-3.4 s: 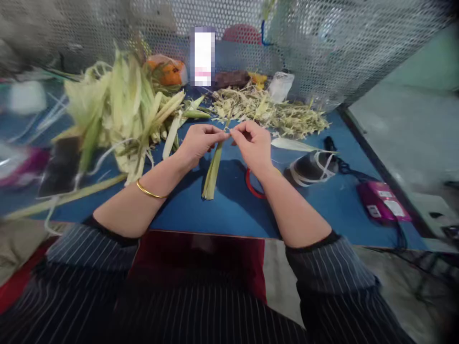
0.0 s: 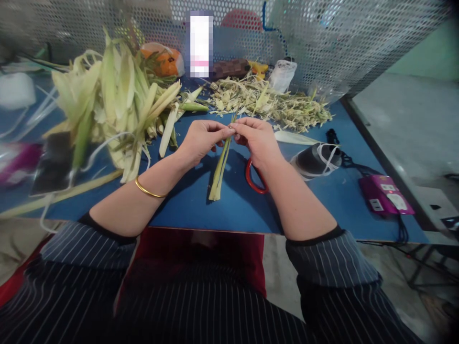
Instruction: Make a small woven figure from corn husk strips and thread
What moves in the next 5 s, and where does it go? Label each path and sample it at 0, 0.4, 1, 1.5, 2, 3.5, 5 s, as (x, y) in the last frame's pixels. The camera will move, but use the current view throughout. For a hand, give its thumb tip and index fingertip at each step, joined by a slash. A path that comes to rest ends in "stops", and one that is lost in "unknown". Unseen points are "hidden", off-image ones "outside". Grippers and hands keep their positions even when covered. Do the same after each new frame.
bundle of corn husk strips: (222, 162) (223, 162) (222, 165) (221, 166) (220, 165) (215, 167) (212, 173)
thin white thread: (233, 130) (231, 129) (227, 132) (226, 135) (224, 136) (224, 138) (227, 143)
left hand: (236, 132)/(231, 137) (232, 126)/(226, 136) (223, 131)/(221, 136) (225, 138)/(224, 140) (217, 137)/(219, 140) (226, 123)/(218, 130) (226, 145)/(229, 141)
right hand: (228, 124)/(233, 130) (232, 125)/(236, 130) (228, 130)/(233, 136) (226, 131)/(231, 139) (227, 134)/(232, 140) (229, 124)/(235, 134) (227, 124)/(233, 136)

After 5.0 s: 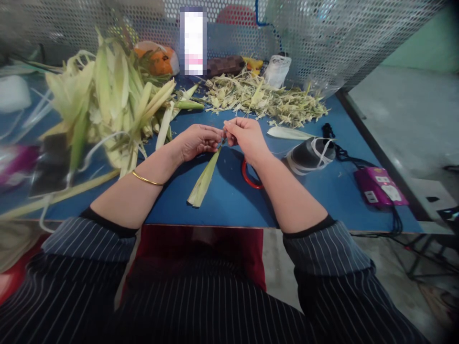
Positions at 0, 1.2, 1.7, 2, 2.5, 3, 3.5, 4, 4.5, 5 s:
bundle of corn husk strips: (209, 170) (204, 166) (207, 169) (207, 168) (202, 169) (202, 168) (203, 169) (203, 169) (200, 162) (203, 173)
thin white thread: (222, 140) (216, 137) (220, 138) (220, 137) (218, 135) (219, 135) (218, 139) (219, 139) (210, 132) (216, 140)
left hand: (222, 141)/(224, 138) (221, 131)/(217, 129) (221, 137)/(219, 134) (218, 134)/(217, 132) (216, 132)/(218, 132) (219, 129)/(217, 130) (214, 118)/(208, 121) (218, 135)/(218, 137) (201, 131)/(200, 137) (217, 133)/(214, 136)
right hand: (221, 121)/(228, 132) (220, 133)/(223, 140) (214, 138)/(214, 131) (216, 135)/(219, 127) (219, 134)/(216, 131) (220, 133)/(223, 137) (221, 136)/(224, 139) (221, 136)/(223, 139) (216, 129)/(223, 134) (216, 136)/(223, 140)

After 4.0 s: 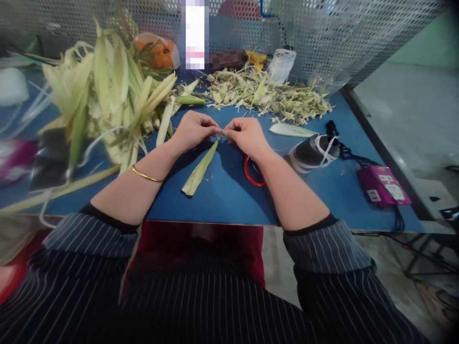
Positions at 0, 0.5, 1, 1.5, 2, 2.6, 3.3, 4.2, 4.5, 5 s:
bundle of corn husk strips: (204, 165) (201, 159) (204, 170) (205, 167) (210, 155) (196, 145) (184, 126) (186, 118) (188, 118) (190, 119)
scissors with red and yellow handles: (251, 169) (251, 169) (251, 169) (251, 169) (251, 169) (251, 169) (256, 155) (232, 136) (228, 136) (219, 132)
thin white thread: (220, 135) (212, 127) (218, 136) (219, 134) (229, 114) (220, 117) (206, 109) hidden hidden hidden
left hand: (220, 131)/(219, 134) (202, 127)/(201, 133) (218, 129)/(216, 132) (216, 127)/(215, 133) unknown
right hand: (222, 132)/(224, 136) (218, 124)/(225, 130) (218, 132)/(225, 136) (221, 132)/(224, 136) (225, 109)/(228, 121) (222, 112)/(223, 120) (259, 164)/(264, 154) (261, 108)/(216, 143) (250, 105)/(211, 142) (232, 104)/(211, 137)

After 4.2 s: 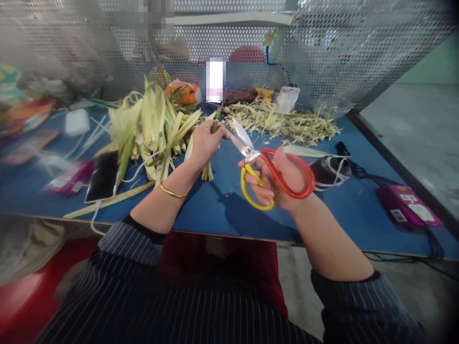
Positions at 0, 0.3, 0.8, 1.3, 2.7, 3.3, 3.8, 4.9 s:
bundle of corn husk strips: (212, 143) (213, 144) (215, 144) (216, 156) (227, 153) (231, 137) (236, 151) (247, 121)
scissors with red and yellow handles: (260, 162) (258, 162) (253, 161) (250, 171) (255, 173) stops
left hand: (223, 129)/(223, 134) (222, 132)/(223, 137) (225, 133)/(225, 139) (234, 132)/(232, 137) (221, 119)/(231, 128) (216, 112)/(215, 113) (223, 138)/(230, 126) (251, 149)/(249, 153)
right hand: (278, 140)/(240, 164) (269, 138)/(236, 164) (255, 137)/(235, 159) (251, 173)/(255, 168) (238, 139)/(242, 147) (231, 141)/(230, 151) (230, 144)/(231, 150) (242, 137)/(248, 141)

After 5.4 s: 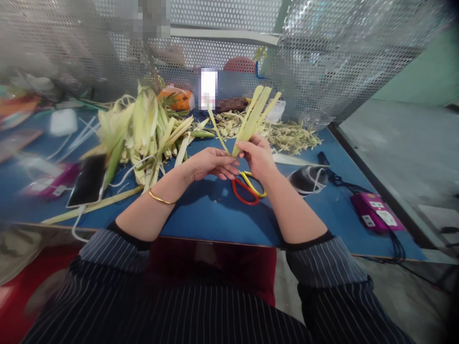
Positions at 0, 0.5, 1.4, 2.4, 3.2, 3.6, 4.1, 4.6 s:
bundle of corn husk strips: (240, 136) (228, 140) (220, 141) (215, 145) (220, 143) (236, 157) (210, 144) (216, 146)
left hand: (239, 159)/(238, 165) (228, 144)/(234, 152) (221, 138)/(224, 144) (219, 139)/(221, 145) (228, 145)/(230, 150) (237, 167)/(235, 173) (213, 141)/(217, 139) (223, 145)/(224, 145)
right hand: (235, 143)/(239, 143) (236, 136)/(240, 140) (227, 147)/(228, 139) (227, 153)/(220, 143) (242, 136)/(239, 141) (231, 145)/(231, 150) (219, 166)/(217, 166) (220, 164)/(209, 159)

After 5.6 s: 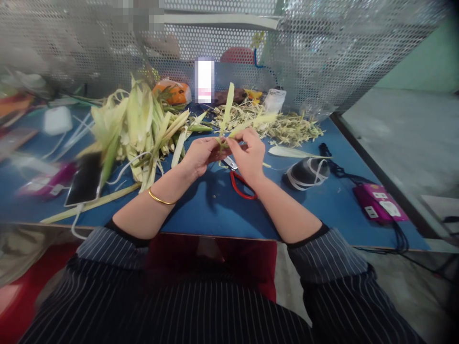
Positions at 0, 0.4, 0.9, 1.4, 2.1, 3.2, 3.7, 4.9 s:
left hand: (225, 139)/(227, 142) (230, 140)/(226, 142) (232, 148)/(230, 143) (227, 139)/(224, 140) (225, 139)/(224, 140) (232, 136)/(226, 144) (231, 137)/(228, 143) (232, 143)/(230, 145)
right hand: (230, 140)/(230, 146) (234, 141)/(235, 146) (234, 143)/(237, 143) (230, 141)/(229, 145) (222, 152)/(218, 149) (238, 126)/(235, 133) (240, 128)/(236, 132) (234, 137)/(233, 142)

